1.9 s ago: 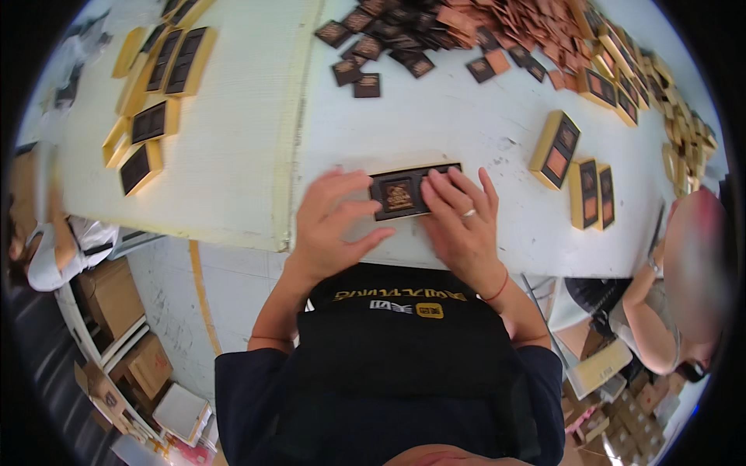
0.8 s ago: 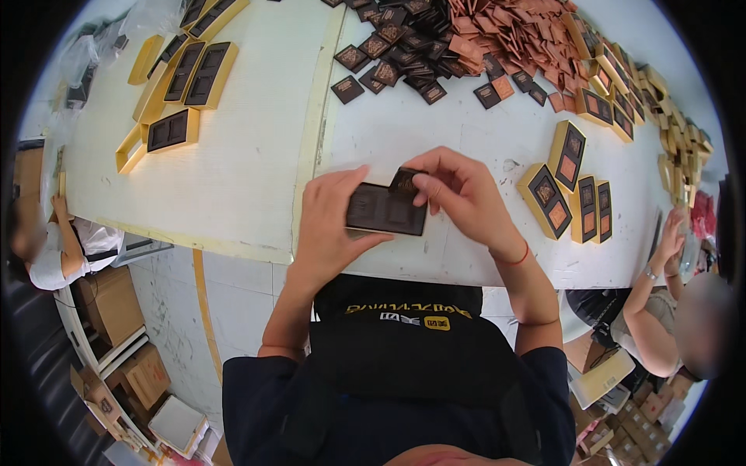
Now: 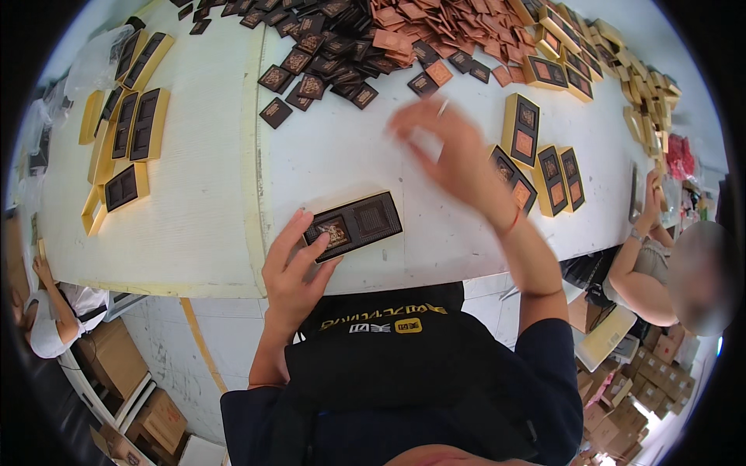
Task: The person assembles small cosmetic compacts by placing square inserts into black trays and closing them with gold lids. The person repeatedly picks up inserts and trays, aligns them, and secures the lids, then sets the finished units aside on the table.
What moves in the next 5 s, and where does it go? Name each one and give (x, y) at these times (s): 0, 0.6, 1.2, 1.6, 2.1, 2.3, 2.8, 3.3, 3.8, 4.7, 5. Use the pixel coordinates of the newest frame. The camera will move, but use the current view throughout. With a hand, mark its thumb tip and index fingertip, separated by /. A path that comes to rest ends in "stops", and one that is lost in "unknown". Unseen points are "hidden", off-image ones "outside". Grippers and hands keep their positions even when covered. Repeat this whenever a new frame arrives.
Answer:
gold box with black tray: (353, 225) (347, 227) (351, 225) (346, 227) (348, 228) (369, 230) (527, 172) stops
gold box with black tray: (125, 186) (125, 186) (125, 186) (125, 186) (125, 186) (125, 186) (140, 184) (312, 211) (386, 213) stops
dark brown square insert: (333, 232) (333, 232) (335, 231) (331, 231) (336, 232) (358, 234) (449, 194) (530, 159) stops
copper square insert: (438, 73) (438, 73) (427, 76) (371, 200) hidden hidden hidden (544, 182) stops
dark brown square insert: (422, 84) (422, 84) (422, 84) (422, 84) (422, 84) (422, 84) (422, 84) (388, 123) (371, 216) stops
copper square insert: hidden hidden hidden hidden hidden hidden hidden hidden hidden (448, 37) (433, 140)
left hand: (333, 256)/(327, 237) (337, 256)/(324, 233) (336, 254)/(335, 230) (336, 256)/(334, 230) (339, 257)/(337, 229) (299, 244)/(284, 210) (161, 206)/(130, 181) (313, 232)/(282, 183) (372, 237)/(362, 192) (361, 241)/(366, 218) (362, 241)/(369, 217)
right hand: (405, 146)/(396, 135) (434, 112)/(433, 86) (428, 90)/(426, 62) (389, 200)/(374, 173) (387, 259)/(359, 218) (405, 243)/(385, 214) (476, 167)/(488, 140) (392, 119)/(389, 109) (392, 217)/(380, 200) (465, 42)/(463, 38) (457, 142)/(438, 127)

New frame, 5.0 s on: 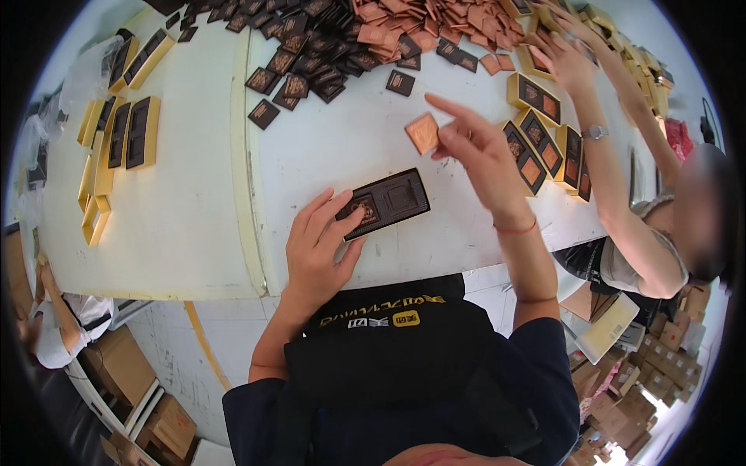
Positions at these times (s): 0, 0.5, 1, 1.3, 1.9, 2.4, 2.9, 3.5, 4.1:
gold box with black tray: (382, 204) (381, 206) (382, 205) (385, 208) (491, 169) (517, 167) stops
gold box with black tray: (141, 132) (141, 132) (141, 132) (141, 132) (140, 133) (329, 209) (373, 208) (377, 210) (384, 201)
dark brown square insert: (364, 211) (362, 212) (363, 209) (368, 213) (485, 161) (511, 158) stops
copper square insert: (423, 133) (424, 189) (403, 198) (403, 200) (471, 189) (528, 181) stops
dark brown square insert: (400, 83) (400, 83) (400, 83) (400, 83) (400, 83) (400, 83) (391, 107) (354, 217) (365, 213)
left hand: (356, 237)/(360, 212) (358, 235)/(350, 201) (358, 235)/(347, 194) (360, 238)/(358, 202) (155, 160)/(137, 150) (310, 249)/(302, 241) (353, 242)/(332, 199) (363, 240)/(344, 193) (358, 237)/(361, 224)
right hand: (443, 132)/(424, 119) (432, 191)/(418, 176) (425, 209)/(405, 188) (406, 246)/(394, 202) (491, 198)/(495, 170) (396, 99)/(398, 79) (374, 108)/(383, 100) (377, 214)/(373, 201) (369, 39)/(373, 24)

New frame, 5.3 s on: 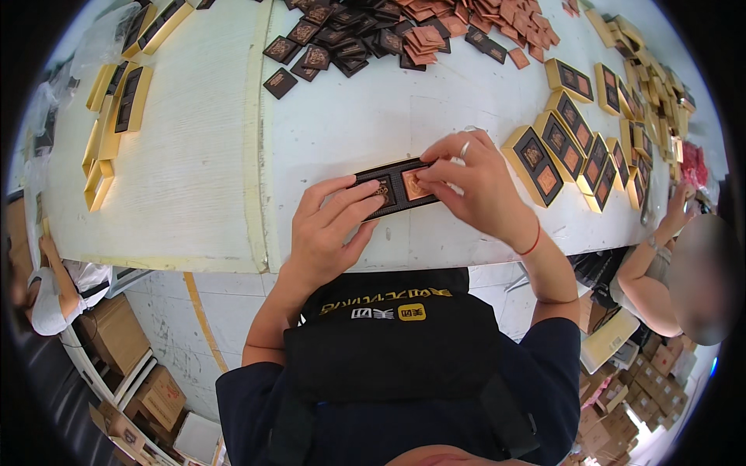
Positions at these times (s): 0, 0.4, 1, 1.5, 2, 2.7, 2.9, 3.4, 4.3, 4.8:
gold box with black tray: (396, 188) (394, 187) (538, 129) (553, 128) stops
gold box with black tray: (132, 99) (132, 99) (135, 92) (331, 176) (388, 206) (390, 204) (392, 200) (392, 202) (409, 199) (559, 177)
gold box with black tray: (111, 132) (111, 132) (111, 132) (111, 132) (111, 132) (111, 132) (111, 132) (111, 132) (111, 132) (189, 124)
dark brown square insert: (379, 191) (381, 191) (537, 117) (553, 115) stops
copper square insert: (416, 183) (414, 186) (498, 161) (564, 143) stops
copper square insert: hidden hidden hidden (435, 32) (370, 214) (372, 205) (372, 203) (372, 205) (388, 199) (556, 166)
dark brown square insert: hidden hidden hidden hidden (419, 47) (419, 47) (421, 47) (423, 189) (528, 192) (569, 195)
left hand: (367, 219)/(379, 205) (365, 221)/(380, 197) (161, 106)/(135, 94) (324, 220)/(326, 193) (369, 226)/(347, 169) (362, 234)/(372, 213) (359, 230)/(372, 211) (360, 232)/(368, 217) (190, 141)/(170, 120) (195, 137)/(177, 117)
right hand: (433, 184)/(421, 174) (411, 226)/(411, 180) (532, 145)/(551, 120) (428, 42)/(439, 34) (395, 220)/(386, 209) (416, 163)/(396, 146) (421, 56)/(417, 33) (420, 184)/(427, 168) (399, 223)/(403, 180) (470, 114)/(474, 83)

